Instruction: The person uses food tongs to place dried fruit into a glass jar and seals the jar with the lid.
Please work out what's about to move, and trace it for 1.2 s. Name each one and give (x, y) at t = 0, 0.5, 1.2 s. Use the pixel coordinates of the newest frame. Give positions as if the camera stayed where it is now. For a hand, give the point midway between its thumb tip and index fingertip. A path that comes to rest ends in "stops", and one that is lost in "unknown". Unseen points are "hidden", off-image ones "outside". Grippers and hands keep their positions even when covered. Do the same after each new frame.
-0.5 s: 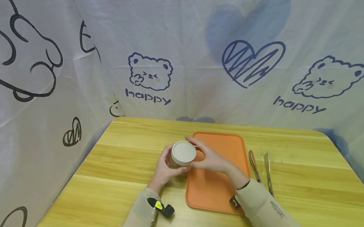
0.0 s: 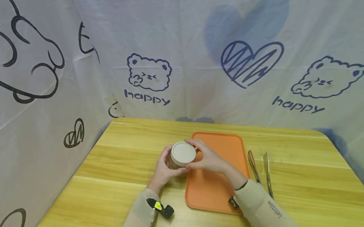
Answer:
right hand: (185, 151) (182, 151) (177, 150)

